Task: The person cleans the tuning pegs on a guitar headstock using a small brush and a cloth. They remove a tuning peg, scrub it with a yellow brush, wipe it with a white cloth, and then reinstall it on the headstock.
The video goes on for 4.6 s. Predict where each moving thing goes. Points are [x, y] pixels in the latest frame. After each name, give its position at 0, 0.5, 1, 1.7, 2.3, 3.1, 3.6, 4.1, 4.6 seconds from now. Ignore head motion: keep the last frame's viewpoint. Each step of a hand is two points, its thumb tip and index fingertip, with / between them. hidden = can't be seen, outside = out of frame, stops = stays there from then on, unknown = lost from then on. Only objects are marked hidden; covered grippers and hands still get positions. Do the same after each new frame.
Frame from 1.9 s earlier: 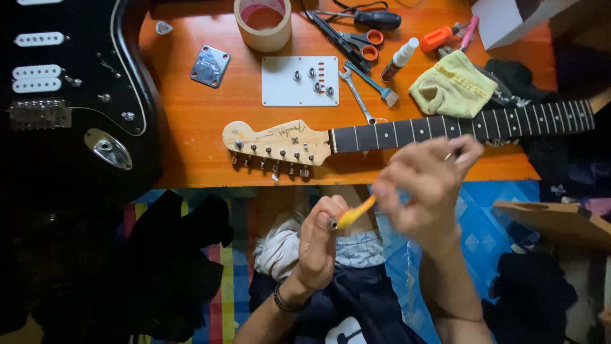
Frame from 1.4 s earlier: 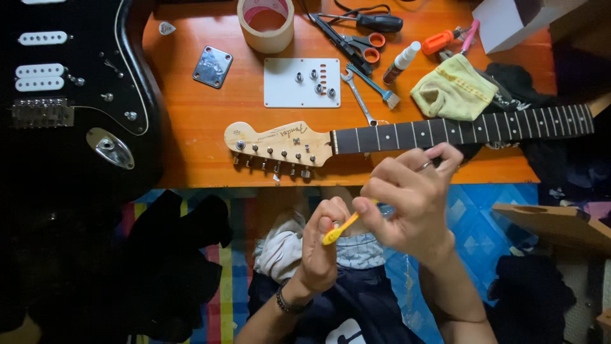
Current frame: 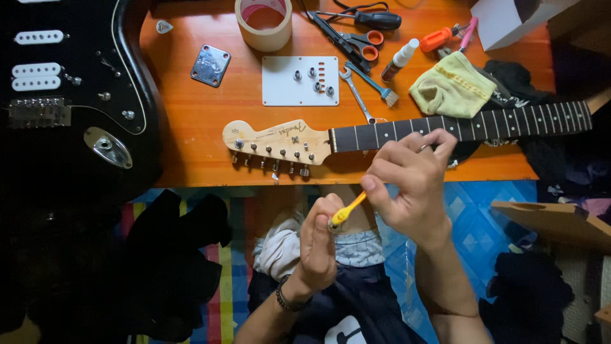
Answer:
yellow toothbrush: [355, 204] [352, 209] [346, 224] [349, 217] [346, 218] [351, 198] [346, 212] [353, 201] [356, 202]
left hand: [320, 218]/[337, 232] [323, 219]/[341, 231] [323, 219]/[339, 233] [321, 221]/[340, 233] [318, 221]/[337, 229] [320, 219]/[336, 221] [315, 218]/[332, 220] [323, 220]/[336, 218] [331, 221]/[339, 217]
right hand: [365, 173]/[371, 187] [368, 180]/[375, 189] [352, 193]/[366, 202] [358, 186]/[367, 196] [354, 186]/[365, 198] [362, 171]/[371, 182] [355, 185]/[365, 195] [365, 171]/[374, 185] [368, 174]/[378, 185]

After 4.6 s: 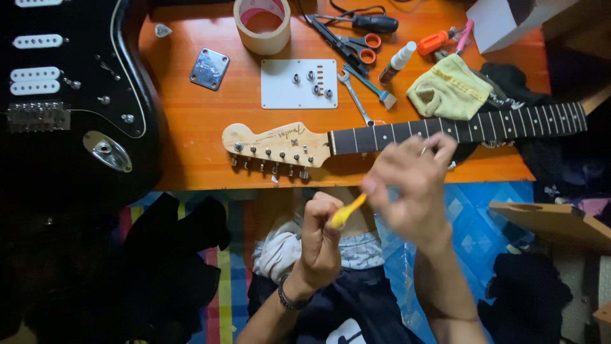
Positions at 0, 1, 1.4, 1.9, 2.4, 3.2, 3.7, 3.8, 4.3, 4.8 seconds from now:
yellow toothbrush: [355, 204] [362, 210] [358, 216] [363, 202] [364, 213] [366, 209] [361, 215] [364, 216] [367, 203] [360, 217]

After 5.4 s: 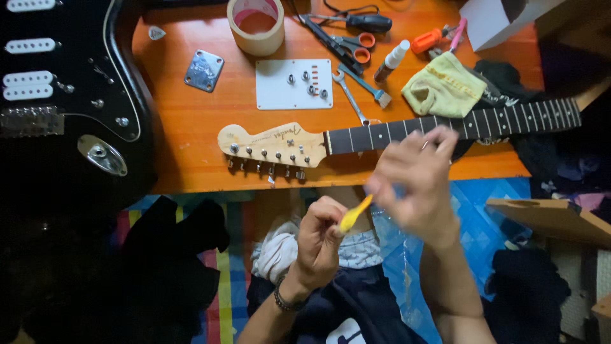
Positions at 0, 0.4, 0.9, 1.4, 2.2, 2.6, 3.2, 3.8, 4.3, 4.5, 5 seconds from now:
yellow toothbrush: [361, 207] [362, 206] [355, 218] [359, 216] [354, 218] [356, 218] [361, 210] [363, 204] [357, 219] [409, 176] [511, 82]
small metal tuning peg bushing: [342, 225] [342, 227] hidden hidden [339, 221] [336, 221] [335, 222] [338, 224] [337, 219] [320, 219] [258, 201]
left hand: [336, 230]/[344, 222] [334, 229]/[343, 222] [334, 230]/[344, 223] [335, 227]/[344, 220] [330, 224]/[339, 219] [329, 221]/[337, 219] [327, 223]/[339, 218] [331, 224]/[340, 219] [330, 223]/[339, 218] [313, 221]/[321, 217] [256, 200]/[262, 199]
right hand: [372, 176]/[380, 190] [369, 174]/[380, 187] [365, 188]/[373, 198] [369, 188]/[378, 196] [359, 191]/[369, 199] [368, 192]/[375, 200] [378, 181]/[382, 194] [373, 176]/[382, 188] [365, 193]/[375, 200] [430, 155]/[421, 173] [508, 98]/[500, 104]

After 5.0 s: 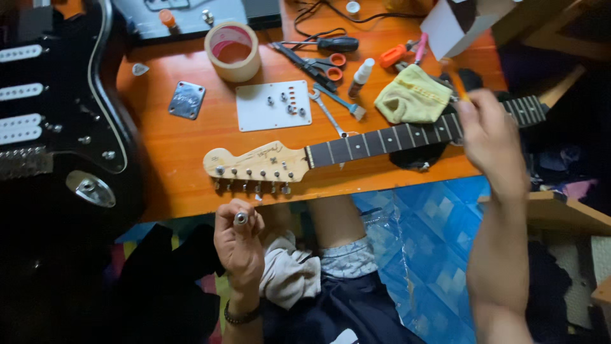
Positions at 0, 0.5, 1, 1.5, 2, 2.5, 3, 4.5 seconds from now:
yellow toothbrush: [460, 89] [411, 89] [404, 99] stops
small metal tuning peg bushing: [241, 219] [272, 218] [284, 233] [283, 246] hidden hidden hidden [304, 252]
white cloth: [290, 273] [290, 273] [289, 293] [289, 295] [317, 230] [270, 229] [300, 232] [313, 240]
left hand: [238, 218]/[245, 217] [266, 221]/[274, 216] [279, 235]/[287, 230] [279, 246]/[287, 241] [286, 249]/[293, 240] [279, 242]/[287, 241] [283, 249]/[296, 246] [296, 258]/[312, 251]
right hand: [464, 102]/[460, 109] [416, 93]/[420, 85] [289, 264]/[287, 248] [286, 268]/[281, 251] [333, 266]/[346, 237] [285, 248]/[285, 230] [305, 254]/[306, 248] [324, 260]/[325, 259]

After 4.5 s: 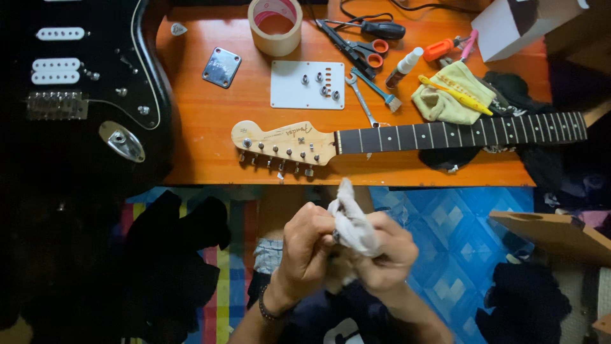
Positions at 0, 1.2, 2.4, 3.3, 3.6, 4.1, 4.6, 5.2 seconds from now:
white cloth: [351, 225] [352, 227] [341, 215] [347, 235] [350, 238] [354, 227] [358, 228] [360, 232]
left hand: [328, 240]/[340, 237] [330, 243]/[336, 250] [337, 235]/[336, 245] [329, 238]/[341, 230] [351, 239]/[344, 227] [339, 225]/[341, 234] [342, 229]/[342, 241] [341, 232]/[333, 242]
right hand: [350, 247]/[350, 247] [345, 252]/[352, 247] [350, 249]/[341, 229] [360, 229]/[337, 211] [351, 235]/[349, 229] [345, 232]/[345, 235] [348, 242]/[349, 230] [350, 234]/[348, 229]

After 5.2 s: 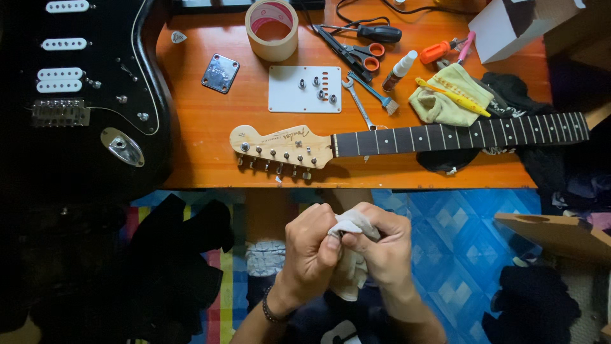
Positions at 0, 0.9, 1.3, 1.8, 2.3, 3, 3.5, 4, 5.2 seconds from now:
small metal tuning peg bushing: hidden [323, 236] [316, 232] [321, 237] [324, 239] [309, 245] [288, 211] [256, 148] [258, 152]
white cloth: [351, 235] [333, 267] [323, 255] [323, 254] [324, 256] [318, 267] [286, 246] [298, 240] [289, 245]
left hand: [334, 235]/[328, 245] [319, 225]/[338, 242] [313, 224]/[314, 248] [317, 227]/[318, 251] [318, 230]/[320, 254] [306, 237]/[310, 260] [269, 228]/[277, 246] [300, 230]/[287, 240] [288, 220]/[276, 212]
right hand: [345, 237]/[344, 232] [333, 234]/[318, 222] [324, 237]/[321, 231] [322, 245]/[327, 238] [326, 244]/[326, 239] [310, 252]/[310, 236] [287, 225]/[293, 214] [258, 153]/[256, 147] [265, 153]/[260, 152]

